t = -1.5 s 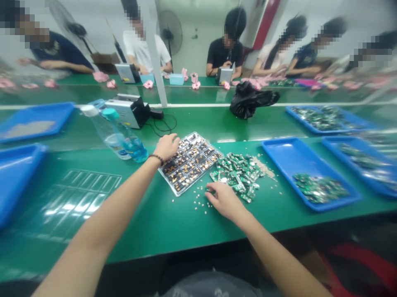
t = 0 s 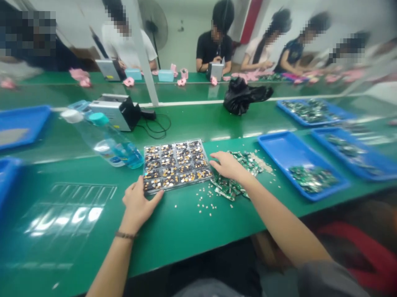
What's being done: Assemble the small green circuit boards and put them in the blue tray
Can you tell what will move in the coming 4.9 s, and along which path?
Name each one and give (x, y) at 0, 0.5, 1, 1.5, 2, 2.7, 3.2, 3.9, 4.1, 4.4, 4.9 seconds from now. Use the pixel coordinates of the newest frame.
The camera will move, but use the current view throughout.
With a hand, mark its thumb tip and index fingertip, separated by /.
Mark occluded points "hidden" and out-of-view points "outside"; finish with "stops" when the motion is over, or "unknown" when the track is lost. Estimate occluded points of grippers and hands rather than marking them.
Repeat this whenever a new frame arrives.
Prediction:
small green circuit board: hidden (228, 183) (202, 175) (199, 178) (196, 179) (199, 181) (209, 189) (201, 179) stops
left hand: (161, 189)/(146, 178) (173, 189)/(168, 179) (209, 178)/(209, 178) (205, 181)/(202, 187) (203, 180)/(205, 181) (207, 184)/(204, 184) (216, 194)/(212, 178) (206, 183)/(200, 174) stops
right hand: (211, 164)/(211, 163) (226, 180)/(225, 184) (212, 179)/(210, 185) (208, 175)/(206, 177) (216, 185)/(213, 187) (209, 191)/(206, 191) (211, 170)/(209, 172) (212, 184)/(210, 182) (210, 185)/(206, 182) stops

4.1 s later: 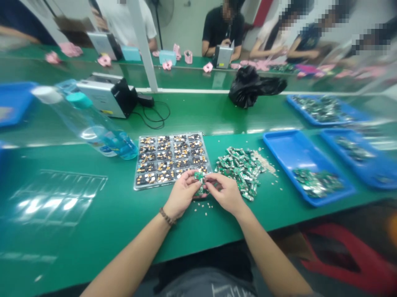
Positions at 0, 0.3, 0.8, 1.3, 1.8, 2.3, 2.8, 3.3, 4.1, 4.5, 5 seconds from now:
small green circuit board: (199, 177) (199, 176) (199, 177) (199, 176) (199, 180) (291, 155) hidden hidden hidden hidden hidden
small green circuit board: hidden hidden hidden hidden hidden hidden hidden (252, 182) (197, 182) (202, 186) (207, 186)
left hand: (204, 182)/(198, 172) (205, 181)/(199, 172) (205, 182)/(199, 173) (205, 182)/(201, 171) (203, 183)/(197, 174) (204, 182)/(199, 169) (203, 181)/(200, 172) (203, 182)/(201, 174) (208, 188)/(207, 181) (211, 193)/(211, 183) (212, 193)/(217, 189)
right hand: (209, 184)/(204, 180) (208, 184)/(204, 180) (208, 184)/(202, 182) (206, 184)/(202, 183) (207, 188)/(205, 179) (298, 166)/(295, 163) (314, 183)/(314, 184) (246, 180)/(246, 179) (210, 188)/(209, 189) (206, 187)/(204, 185) (206, 185)/(208, 187)

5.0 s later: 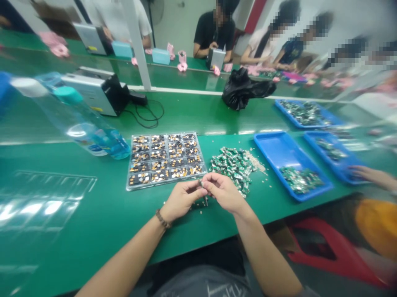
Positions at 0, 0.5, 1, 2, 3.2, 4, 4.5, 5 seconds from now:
small green circuit board: (202, 185) (186, 172) (186, 171) (187, 171) (187, 172) (205, 171) (301, 158) (300, 158)
left hand: (208, 191)/(212, 187) (195, 175)/(193, 177) (192, 174)/(194, 171) (192, 175)/(192, 173) (193, 176)/(193, 173) (196, 177)/(193, 168) (196, 175)/(190, 168) (196, 178)/(194, 172)
right hand: (202, 183)/(203, 185) (206, 184)/(205, 184) (196, 173)/(195, 174) (194, 175)/(194, 172) (196, 177)/(194, 175) (217, 172)/(215, 170) (307, 162)/(308, 162) (287, 158)/(284, 156)

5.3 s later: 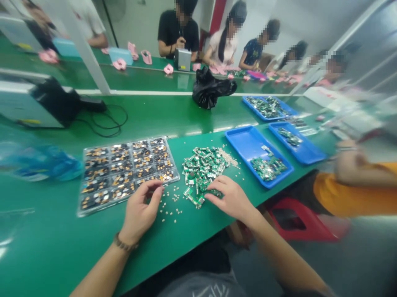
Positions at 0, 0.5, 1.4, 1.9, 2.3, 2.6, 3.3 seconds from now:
small green circuit board: hidden (192, 200) (172, 199) (157, 187) (146, 179) (145, 180) (152, 183)
left hand: (163, 190)/(163, 184) (168, 195)/(170, 189) (175, 208)/(179, 189) (159, 191)/(157, 174) (148, 184)/(144, 170) (149, 185)/(146, 174) (156, 187)/(150, 177)
right hand: (206, 197)/(207, 191) (195, 203)/(194, 206) (175, 203)/(175, 202) (182, 197)/(178, 197) (169, 177)/(166, 177) (169, 176)/(166, 178) (161, 183)/(162, 180)

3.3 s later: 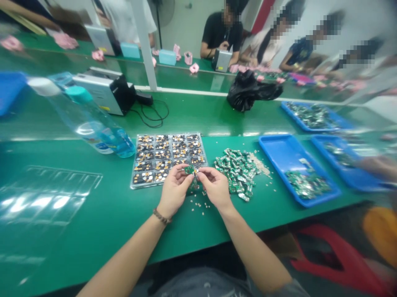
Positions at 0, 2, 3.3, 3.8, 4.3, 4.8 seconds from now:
small green circuit board: hidden hidden (200, 187) (207, 185) (206, 185) (207, 191)
left hand: (194, 175)/(189, 166) (198, 178)/(195, 168) (200, 179)/(205, 176) (207, 187)/(208, 174) (209, 190)/(208, 179) (212, 195)/(212, 187)

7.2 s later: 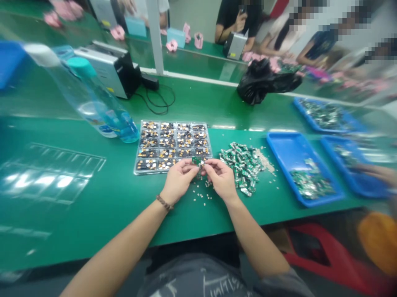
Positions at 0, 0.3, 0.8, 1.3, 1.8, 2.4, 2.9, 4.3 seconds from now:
left hand: (201, 168)/(198, 162) (203, 169)/(198, 164) (203, 170)/(198, 166) (203, 171)/(197, 166) (203, 171)/(197, 166) (203, 171)/(197, 167) (203, 171)/(197, 167) (207, 172)/(201, 158)
right hand: (206, 165)/(205, 163) (205, 166)/(204, 165) (205, 167)/(203, 166) (205, 168)/(204, 166) (205, 169)/(204, 168) (206, 169)/(203, 169) (205, 169)/(202, 169) (253, 158)/(251, 154)

